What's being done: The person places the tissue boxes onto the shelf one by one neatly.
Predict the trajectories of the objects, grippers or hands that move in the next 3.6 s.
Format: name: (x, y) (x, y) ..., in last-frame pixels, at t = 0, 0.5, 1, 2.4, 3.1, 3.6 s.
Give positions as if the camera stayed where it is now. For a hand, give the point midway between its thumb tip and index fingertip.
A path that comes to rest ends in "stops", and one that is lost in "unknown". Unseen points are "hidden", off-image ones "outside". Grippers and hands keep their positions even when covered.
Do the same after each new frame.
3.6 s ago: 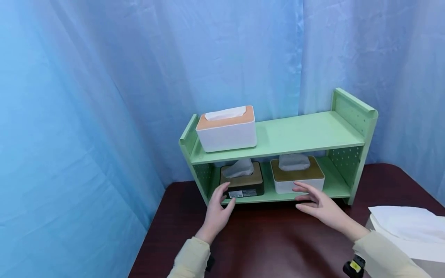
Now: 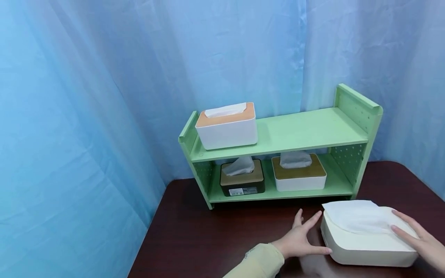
cream rounded tissue box: (369, 236) (341, 232) (326, 230) (305, 234) (303, 223) hidden
left hand: (326, 227) (315, 229) (303, 228) (284, 233) (280, 223) unknown
right hand: (394, 213) (363, 209) (346, 209) (327, 221) (327, 213) unknown

